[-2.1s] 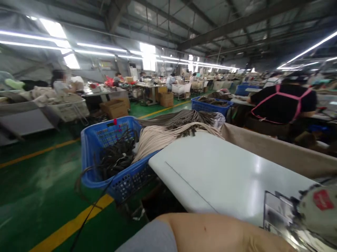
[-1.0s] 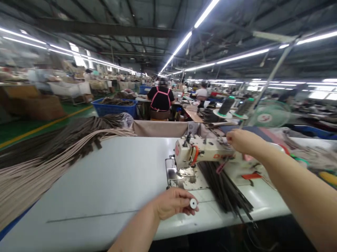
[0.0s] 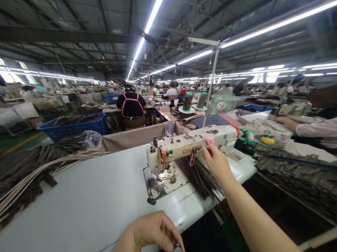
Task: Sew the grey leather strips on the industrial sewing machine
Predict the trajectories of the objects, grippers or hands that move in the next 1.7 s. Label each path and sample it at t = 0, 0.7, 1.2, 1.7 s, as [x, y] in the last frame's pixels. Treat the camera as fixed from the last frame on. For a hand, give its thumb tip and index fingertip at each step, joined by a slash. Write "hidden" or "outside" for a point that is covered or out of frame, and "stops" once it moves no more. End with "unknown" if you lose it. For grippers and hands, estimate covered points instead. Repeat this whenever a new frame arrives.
small round metal bobbin: [177, 248] hidden hidden outside
pink thread snips: [192, 158] [203, 148] [192, 140] [187, 166]
right hand: [202, 147]/[201, 150] [205, 149]/[204, 152] [197, 140]/[199, 143] [192, 167]/[194, 172]

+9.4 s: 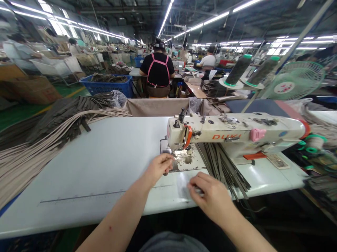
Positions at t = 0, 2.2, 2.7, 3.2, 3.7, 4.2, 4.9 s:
pink thread snips: [199, 190] hidden hidden hidden [176, 163] [172, 158] hidden
left hand: [175, 160]/[176, 160] [171, 167]/[173, 169] [172, 171]/[174, 173] [177, 168]/[175, 175] [156, 153]/[160, 165] [154, 151]/[156, 163] [170, 153]/[171, 151]

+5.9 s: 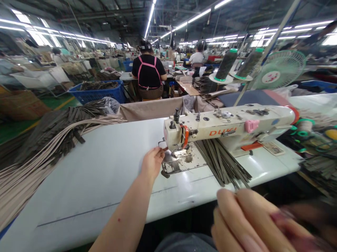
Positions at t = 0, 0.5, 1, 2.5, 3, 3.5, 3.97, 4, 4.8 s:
pink thread snips: hidden hidden [323, 218] [226, 141] stops
grey leather strip: hidden hidden hidden hidden hidden hidden [217, 189] [218, 193] [185, 186]
left hand: [160, 147]/[160, 150] [168, 157]/[169, 156] [156, 147]/[154, 150] [166, 157]/[167, 159] [162, 152]/[163, 154] [156, 147]/[155, 148] [162, 147]/[161, 150] [163, 148]/[162, 150] [166, 156]/[166, 156]

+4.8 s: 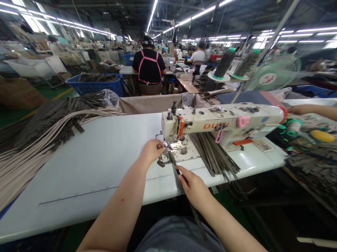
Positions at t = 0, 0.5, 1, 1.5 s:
grey leather strip: [179, 174] [176, 170] stops

